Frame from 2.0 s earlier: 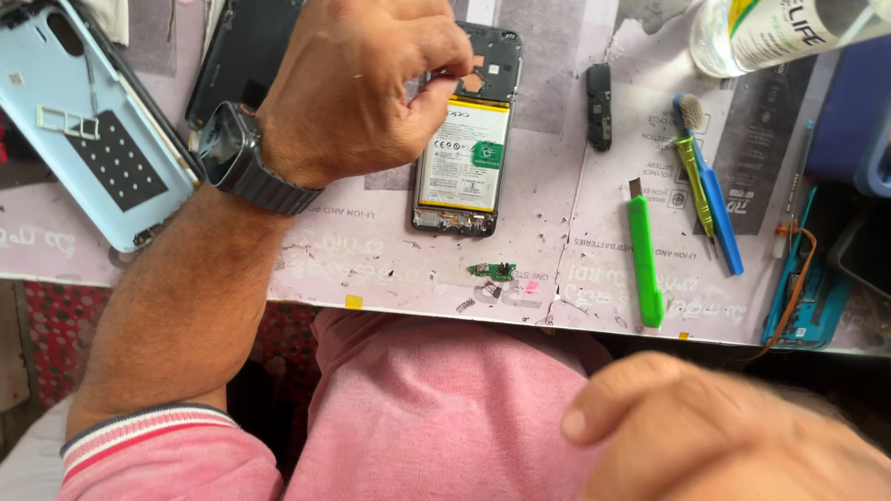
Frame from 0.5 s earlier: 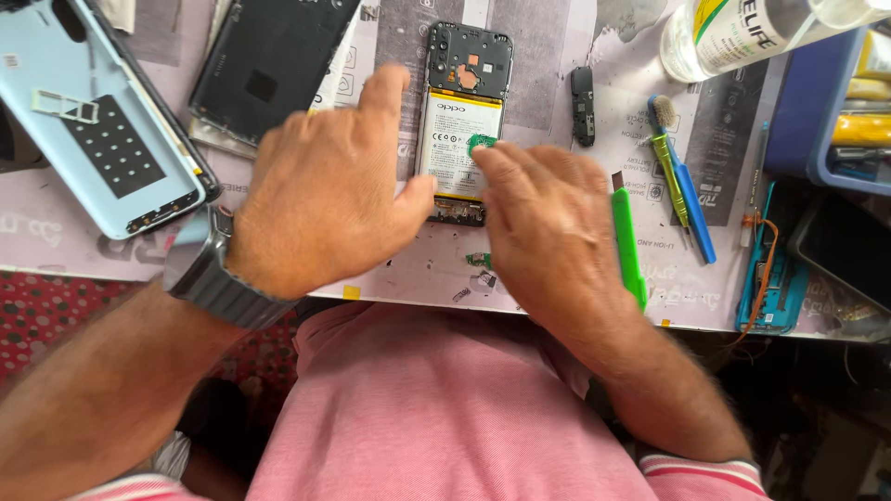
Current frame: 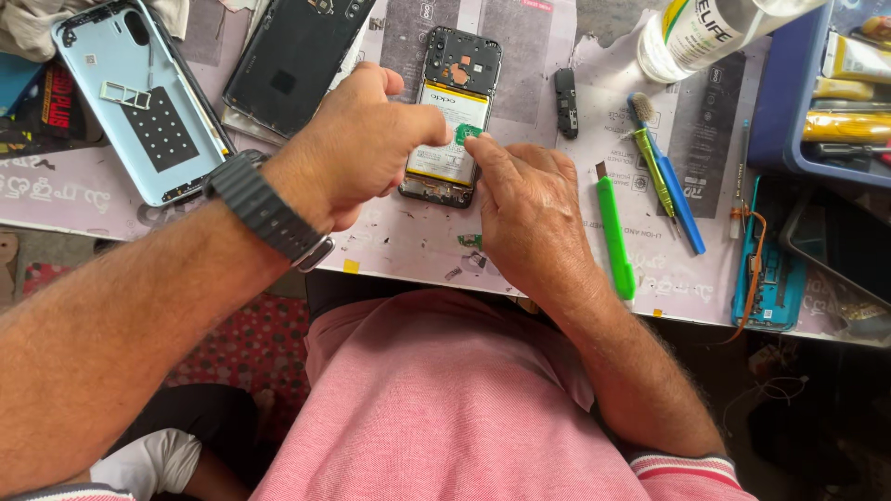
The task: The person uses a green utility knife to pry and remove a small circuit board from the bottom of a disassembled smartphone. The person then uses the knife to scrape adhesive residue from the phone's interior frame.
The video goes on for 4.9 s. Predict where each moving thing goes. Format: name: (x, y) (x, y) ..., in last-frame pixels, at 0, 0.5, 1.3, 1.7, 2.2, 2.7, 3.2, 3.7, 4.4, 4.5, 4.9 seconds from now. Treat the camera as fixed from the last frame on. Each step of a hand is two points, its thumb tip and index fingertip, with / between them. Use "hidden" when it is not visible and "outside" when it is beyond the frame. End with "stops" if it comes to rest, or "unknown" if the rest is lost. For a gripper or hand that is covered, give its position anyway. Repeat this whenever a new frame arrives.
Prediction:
opened Oppo smartphone with exposed battery: (451, 117) (448, 104) (459, 85) (456, 74) (431, 53) (422, 33) (427, 33) (437, 41) (442, 52) stops
left hand: (441, 130)/(407, 88) (451, 119)/(444, 113) (458, 79)/(501, 51) (445, 80)/(500, 48) (426, 59)/(476, 10) (431, 53)/outside (447, 57)/outside (447, 62)/(477, 14) (443, 62)/outside (443, 61)/outside (443, 63)/outside
right hand: (485, 180)/(475, 141) (485, 187)/(475, 142) (502, 143)/(506, 96) (498, 145)/(505, 115) (490, 154)/(486, 119) (474, 163)/(460, 146) (474, 161)/(459, 144) (473, 167)/(459, 149) (471, 179)/(452, 155) (470, 184)/(452, 156) (478, 174)/(455, 156)

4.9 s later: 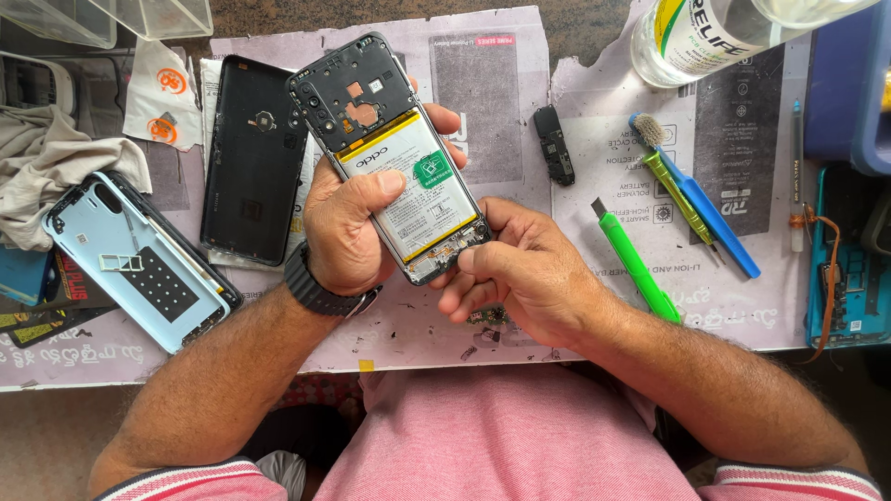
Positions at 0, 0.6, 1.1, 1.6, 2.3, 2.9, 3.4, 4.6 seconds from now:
opened Oppo smartphone with exposed battery: (393, 159) (396, 158) (390, 163) (396, 170) (400, 171) (403, 171) (409, 169) (416, 178)
green utility knife: (635, 263) (635, 263) (635, 263) (617, 265) (518, 291) (494, 266) (495, 254) (534, 301)
left hand: (391, 179)/(414, 90) (389, 178)/(423, 89) (380, 179)/(424, 102) (388, 182)/(427, 110) (397, 186)/(438, 128) (401, 183)/(439, 134) (401, 175)/(446, 138) (406, 183)/(454, 140)
right hand: (466, 257)/(442, 234) (461, 260)/(437, 239) (591, 286)/(618, 246) (596, 282)/(603, 256) (462, 289)/(466, 269) (433, 287)/(447, 246) (436, 262)/(447, 232) (475, 304)/(463, 283)

